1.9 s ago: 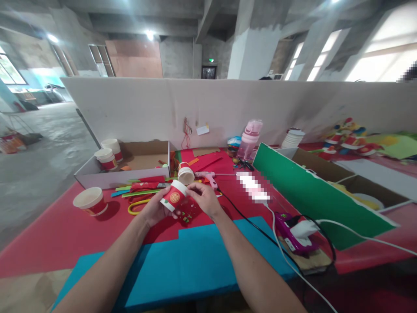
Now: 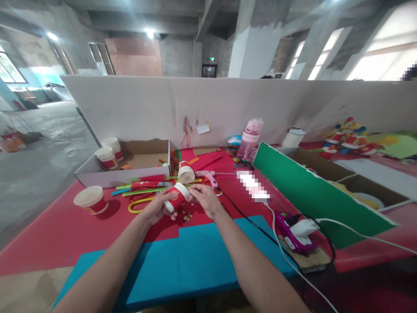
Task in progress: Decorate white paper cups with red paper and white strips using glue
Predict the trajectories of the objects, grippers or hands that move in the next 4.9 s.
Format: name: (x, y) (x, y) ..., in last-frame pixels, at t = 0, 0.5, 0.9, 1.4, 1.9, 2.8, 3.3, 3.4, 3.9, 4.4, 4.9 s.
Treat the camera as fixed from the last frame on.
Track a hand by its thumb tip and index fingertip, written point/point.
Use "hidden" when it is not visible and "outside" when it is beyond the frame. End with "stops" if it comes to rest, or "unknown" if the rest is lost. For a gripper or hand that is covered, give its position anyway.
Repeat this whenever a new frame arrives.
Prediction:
white paper cup with red band: (176, 197) (175, 196) (175, 197) (175, 198) (176, 198) (183, 189) (187, 185) (186, 188) (186, 188) (190, 185) (198, 182)
left hand: (178, 194)/(181, 189) (175, 191)/(180, 190) (176, 192)/(179, 191) (176, 192)/(180, 193) (175, 193)/(181, 191) (184, 200)/(179, 178) (176, 188)/(177, 187) (176, 189)/(176, 191) (175, 192)/(174, 197) (179, 194)/(177, 198) (185, 200)/(180, 206)
right hand: (188, 189)/(187, 191) (188, 190)/(187, 192) (188, 191)/(186, 195) (190, 192)/(187, 196) (194, 187)/(192, 190) (190, 183)/(184, 178) (191, 183)/(192, 173) (189, 187)/(191, 174) (189, 185)/(190, 178) (194, 182)/(194, 176) (209, 173)/(199, 176)

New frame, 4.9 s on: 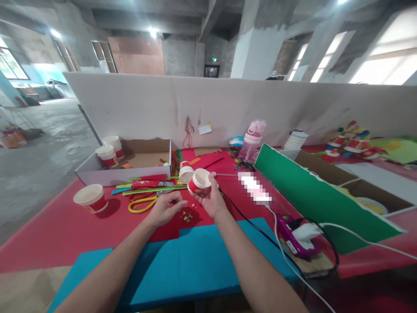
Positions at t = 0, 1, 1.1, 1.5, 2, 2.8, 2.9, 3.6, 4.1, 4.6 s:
white paper cup with red band: (199, 183) (180, 186) (181, 186) (177, 184) (182, 189) (174, 195) (175, 198) (178, 204) (175, 206) (174, 205)
left hand: (187, 201)/(181, 207) (180, 193)/(176, 174) (181, 192)/(176, 175) (173, 186)/(172, 174) (180, 191)/(179, 179) (168, 181)/(179, 190) (169, 182)/(181, 193) (174, 189)/(172, 194) stops
right hand: (210, 174)/(201, 177) (189, 186)/(187, 190) (186, 189)/(189, 195) (187, 188)/(192, 197) (192, 188)/(196, 197) (182, 198)/(180, 184) (181, 199)/(179, 193) (189, 190)/(184, 192) (186, 194)/(181, 193) (186, 194)/(182, 193)

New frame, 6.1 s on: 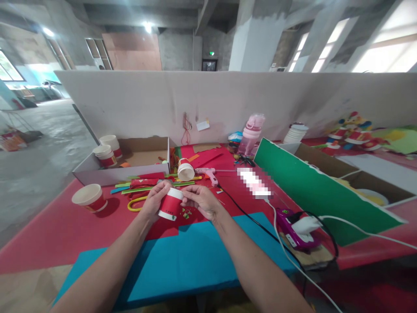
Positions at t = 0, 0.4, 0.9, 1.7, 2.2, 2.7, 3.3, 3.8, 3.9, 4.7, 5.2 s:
white paper cup with red band: (171, 204) (171, 205) (173, 206) (174, 204) (171, 214) (170, 212) (168, 215) (172, 214) (173, 216) (172, 181) (176, 176)
left hand: (170, 186)/(170, 190) (171, 186)/(170, 191) (173, 188)/(172, 193) (174, 186)/(171, 192) (178, 193)/(174, 195) unknown
right hand: (183, 192)/(182, 193) (183, 193)/(182, 193) (183, 191)/(184, 195) (183, 193)/(183, 194) (184, 191)/(184, 197) (181, 195)/(183, 201) (180, 199)/(186, 206) (181, 193)/(184, 200) (181, 194)/(188, 202) (188, 184)/(189, 192) (190, 179)/(189, 172)

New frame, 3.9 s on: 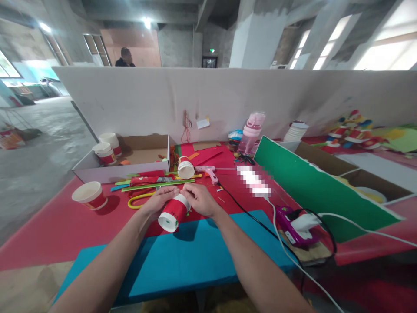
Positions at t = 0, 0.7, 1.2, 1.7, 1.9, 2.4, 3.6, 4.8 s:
white paper cup with red band: (173, 213) (171, 178) (175, 173) (192, 179) (189, 186) (194, 182) (192, 188) (190, 185)
left hand: (180, 192)/(177, 195) (161, 175)/(162, 177) (170, 182)/(169, 184) (182, 195)/(184, 187) (176, 179)/(177, 175) (189, 182)/(189, 176) (183, 181)/(186, 180) (185, 185)/(189, 185)
right hand: (181, 191)/(188, 199) (188, 182)/(189, 189) (190, 177)/(189, 170) (190, 180)/(194, 170) (183, 188)/(190, 174) (187, 184)/(195, 172) (187, 191)/(190, 177) (193, 191)/(188, 177)

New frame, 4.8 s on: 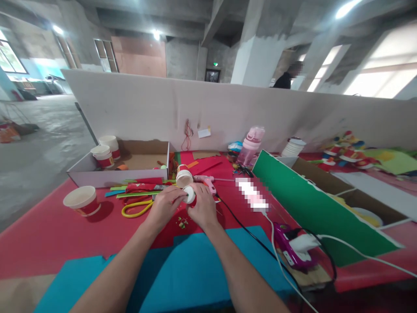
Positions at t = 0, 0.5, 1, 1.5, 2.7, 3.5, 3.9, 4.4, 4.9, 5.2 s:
white paper cup with red band: (189, 196) (189, 195) (188, 195) (181, 185) (91, 196) (85, 195) stops
white paper cup with red band: (184, 177) (184, 177) (184, 177) (184, 177) (184, 177) (186, 178) (184, 178) (184, 177) (175, 195) (180, 199)
left hand: (184, 195)/(188, 196) (184, 196)/(187, 197) (180, 190)/(182, 184) (176, 186)/(172, 182) (86, 189)/(85, 192) (184, 176)/(181, 175) (182, 175)/(183, 172) (182, 174)/(183, 172) (174, 189)/(175, 191) (176, 196)/(176, 193)
right hand: (192, 202)/(188, 187) (190, 205)/(189, 187) (185, 205)/(188, 187) (190, 189)/(190, 185) (194, 188)/(192, 186) (196, 188)/(193, 189) (196, 188)/(192, 190) (196, 187)/(193, 189) (184, 197)/(187, 183) (174, 213)/(180, 188)

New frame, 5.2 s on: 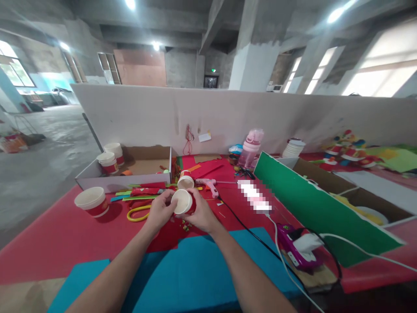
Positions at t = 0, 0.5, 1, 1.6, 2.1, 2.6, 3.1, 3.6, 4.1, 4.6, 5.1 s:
white paper cup with red band: (183, 203) (177, 212) (177, 213) (178, 206) (183, 203) (183, 202) (185, 207) (190, 201) (184, 212) stops
left hand: (179, 199)/(179, 196) (180, 203)/(176, 205) (178, 201)/(177, 206) (174, 195)/(170, 203) (173, 194)/(173, 200) (180, 199)/(174, 202) (178, 197)/(173, 207) (177, 197)/(177, 204) (179, 205)/(174, 212) (181, 200)/(180, 202) (176, 193)/(174, 206)
right hand: (178, 216)/(183, 191) (174, 225)/(178, 200) (176, 225)/(180, 205) (180, 218)/(181, 195) (192, 204)/(185, 191) (189, 197)/(188, 189) (191, 196)/(186, 194) (196, 192)/(191, 190) (189, 200)/(184, 199) stops

